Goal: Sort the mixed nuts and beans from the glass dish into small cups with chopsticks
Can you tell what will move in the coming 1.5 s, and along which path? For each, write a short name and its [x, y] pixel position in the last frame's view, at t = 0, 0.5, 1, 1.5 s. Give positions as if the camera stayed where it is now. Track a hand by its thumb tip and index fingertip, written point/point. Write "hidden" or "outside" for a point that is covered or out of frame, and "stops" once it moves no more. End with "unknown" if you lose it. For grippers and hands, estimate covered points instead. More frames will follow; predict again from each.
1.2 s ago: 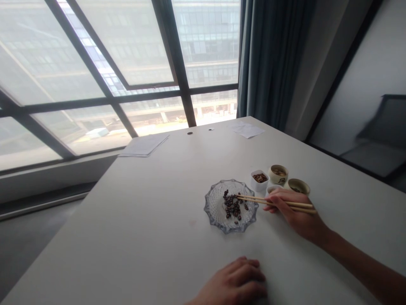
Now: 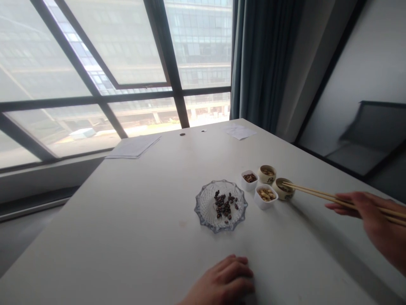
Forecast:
pair of wooden chopsticks: [343, 202] [274, 207] [267, 211] [334, 188]
right hand: [346, 200]/[338, 196] [265, 198]/[262, 212] [259, 204]/[256, 216] [324, 178]/[318, 180]

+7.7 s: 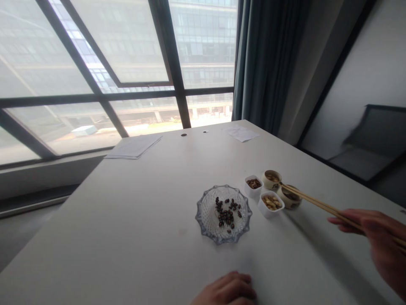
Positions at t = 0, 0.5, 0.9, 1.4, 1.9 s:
pair of wooden chopsticks: hidden [317, 221] [250, 211] [252, 215] hidden

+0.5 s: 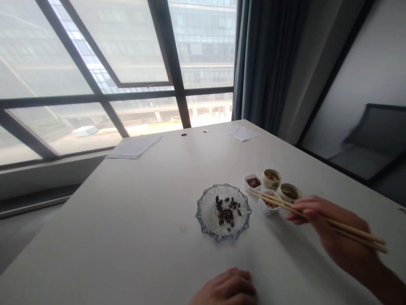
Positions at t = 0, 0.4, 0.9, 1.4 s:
pair of wooden chopsticks: [314, 218] [249, 209] [251, 213] hidden
right hand: [301, 210]/[294, 213] [244, 206]/[243, 218] [246, 209]/[241, 218] unknown

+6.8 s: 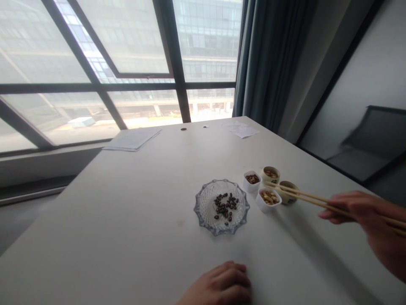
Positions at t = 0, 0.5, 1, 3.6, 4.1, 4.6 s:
pair of wooden chopsticks: [333, 207] [263, 221] [265, 224] hidden [350, 194] [343, 194]
right hand: [340, 206]/[329, 200] [256, 217]/[254, 234] [260, 219]/[254, 235] unknown

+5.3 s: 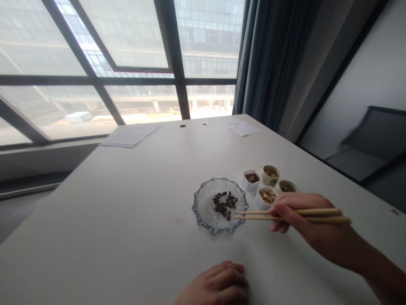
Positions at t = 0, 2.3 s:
pair of wooden chopsticks: [292, 216] [333, 209]
right hand: [273, 205]/[275, 226] [320, 207]/[311, 208]

